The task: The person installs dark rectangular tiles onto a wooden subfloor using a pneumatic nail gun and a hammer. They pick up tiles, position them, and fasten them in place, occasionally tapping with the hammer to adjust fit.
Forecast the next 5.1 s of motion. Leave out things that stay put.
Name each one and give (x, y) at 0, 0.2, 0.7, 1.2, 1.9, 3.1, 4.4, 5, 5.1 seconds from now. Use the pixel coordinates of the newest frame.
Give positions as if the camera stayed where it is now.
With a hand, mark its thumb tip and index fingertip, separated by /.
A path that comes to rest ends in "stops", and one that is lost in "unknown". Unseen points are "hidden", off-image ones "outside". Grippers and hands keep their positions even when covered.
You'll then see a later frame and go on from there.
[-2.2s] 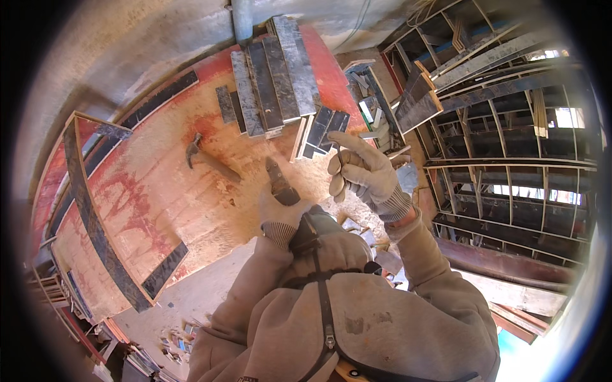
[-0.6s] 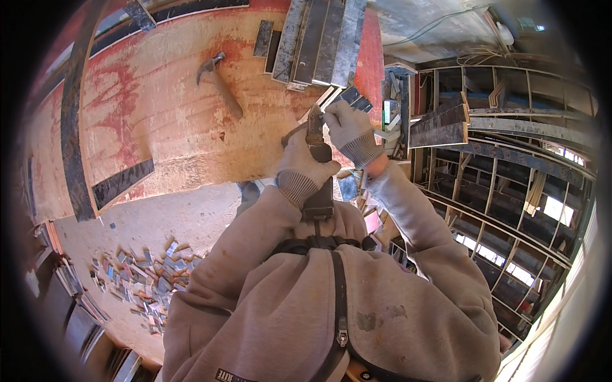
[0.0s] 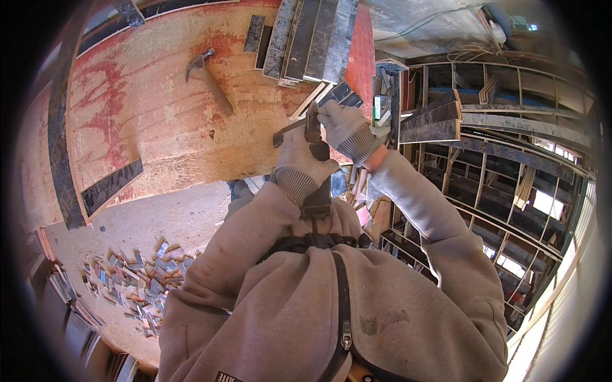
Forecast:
dark pneumatic nail gun: (317, 162) (316, 163) (315, 161) (312, 162) (303, 167) (318, 159) stops
left hand: (333, 163)/(305, 127) (331, 163)/(302, 127) (329, 161)/(301, 126) (328, 164)/(299, 126) (319, 169)/(289, 129) (333, 157)/(305, 131) (333, 158)/(304, 128) stops
right hand: (319, 117)/(325, 112) (318, 118)/(324, 117) (334, 119)/(324, 112) (326, 119)/(319, 111) (317, 103)/(312, 102) (312, 111)/(325, 111) (325, 119)/(324, 109) (320, 129)/(326, 127) (320, 128)/(327, 127)

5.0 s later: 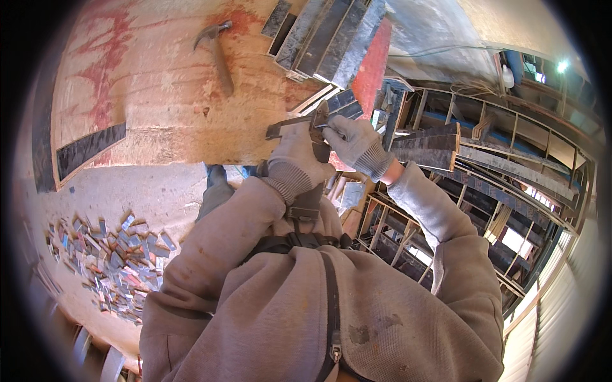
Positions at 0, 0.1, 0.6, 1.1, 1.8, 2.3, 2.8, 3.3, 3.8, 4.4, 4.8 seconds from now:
right hand: (326, 132)/(331, 131) (326, 132)/(332, 132) (322, 132)/(334, 131) (315, 131)/(331, 127) (334, 129)/(339, 129) (329, 129)/(334, 132) (329, 133)/(332, 138) (327, 131)/(337, 135) (337, 132)/(340, 129) (307, 90)/(300, 74) (335, 130)/(329, 128)

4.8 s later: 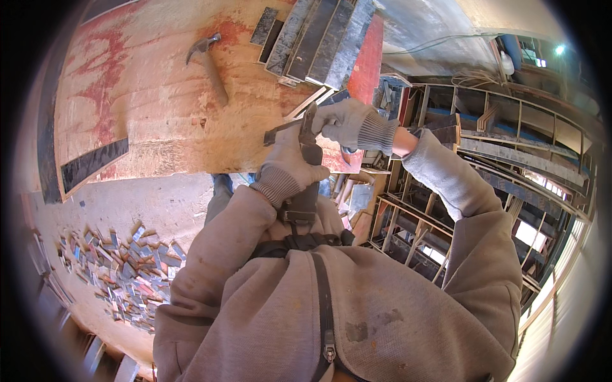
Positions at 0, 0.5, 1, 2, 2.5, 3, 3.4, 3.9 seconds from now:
small metal hex key: hidden (335, 140) (321, 127) (336, 116) (342, 110) (328, 120) (330, 113) (333, 104)
right hand: (325, 131)/(319, 129) (326, 126)/(325, 117) (326, 114)/(325, 106) (339, 119)/(335, 111) (340, 108)/(343, 103) (344, 125)/(333, 124) (343, 107)/(336, 100) (333, 103)/(339, 100)

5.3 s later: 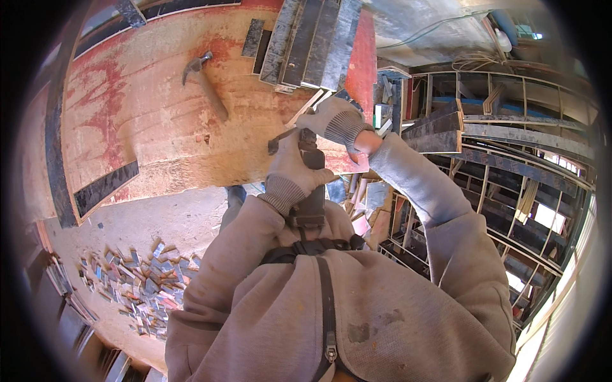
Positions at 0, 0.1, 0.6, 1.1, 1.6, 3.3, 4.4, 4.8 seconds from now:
dark pneumatic nail gun: (310, 168) (309, 169) (299, 177) (277, 178) (379, 121) (291, 182) (281, 174) (285, 172)
small metal hex key: hidden hidden hidden (331, 136) (331, 136) (331, 136) (329, 116) (306, 88)
left hand: (331, 173)/(302, 133) (330, 172)/(301, 131) (317, 179)/(294, 143) (303, 179)/(280, 143) (307, 88)/(302, 86) (288, 141)/(296, 124) (270, 135)/(277, 127) (274, 138)/(282, 125)
right hand: (300, 116)/(321, 121) (298, 116)/(319, 120) (328, 120)/(337, 131) (291, 193)/(293, 154) (359, 145)/(362, 164) (271, 196)/(266, 186) (312, 120)/(318, 116) (285, 110)/(281, 95)

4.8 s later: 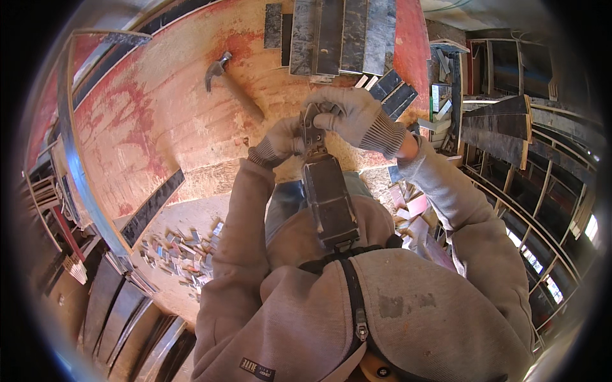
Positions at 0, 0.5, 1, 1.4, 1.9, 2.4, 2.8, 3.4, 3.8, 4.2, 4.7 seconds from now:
dark pneumatic nail gun: (324, 183) (325, 185) (301, 194) (302, 194) (310, 193) (303, 197) (304, 196) (322, 180) (326, 175) stops
small metal hex key: (326, 108) (316, 111) (307, 101) hidden hidden hidden hidden (314, 132) (287, 124) (276, 121) (261, 116)
left hand: (310, 149)/(319, 128) (311, 149)/(322, 131) (282, 122)/(287, 111) (281, 121)/(286, 111) (287, 119)/(292, 111) (283, 125)/(284, 114) (280, 122)/(285, 114) (283, 111)/(300, 103) (286, 107)/(301, 101) (296, 107)/(304, 102) (297, 108)/(305, 104)
right hand: (315, 120)/(308, 102) (315, 121)/(310, 113) (298, 136)/(294, 116) (358, 128)/(355, 137) (375, 141)/(373, 147) (346, 131)/(357, 134) (346, 122)/(357, 127) (335, 120)/(339, 110) (330, 115)/(321, 109) (309, 119)/(305, 115) (289, 115)/(298, 105)

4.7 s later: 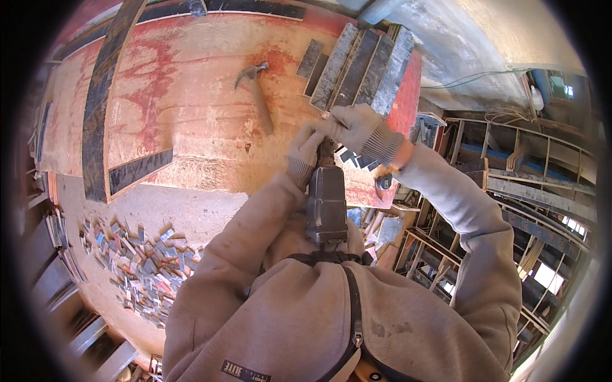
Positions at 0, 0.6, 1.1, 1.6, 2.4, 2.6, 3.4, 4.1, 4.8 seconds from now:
dark pneumatic nail gun: (327, 189) (327, 186) (330, 190) (338, 191) (336, 191) (332, 191) (351, 204) (359, 207) (355, 211)
small metal hex key: (328, 116) hidden hidden (352, 147) (356, 138) hidden hidden (379, 169) (372, 177)
left hand: (322, 128)/(327, 128) (326, 131)/(335, 130) (341, 132)/(340, 130) (325, 120)/(346, 126) (342, 137)/(347, 141) (340, 139)/(343, 137) (376, 163)/(378, 160) (372, 157)/(376, 160) (370, 175)/(373, 174)
right hand: (323, 129)/(328, 125) (324, 109)/(328, 115) (349, 105)/(350, 112) (368, 121)/(359, 136) (363, 128)/(360, 123) (350, 145)/(354, 138) (379, 153)/(383, 157) (390, 171)/(392, 175) (380, 183)/(382, 184)

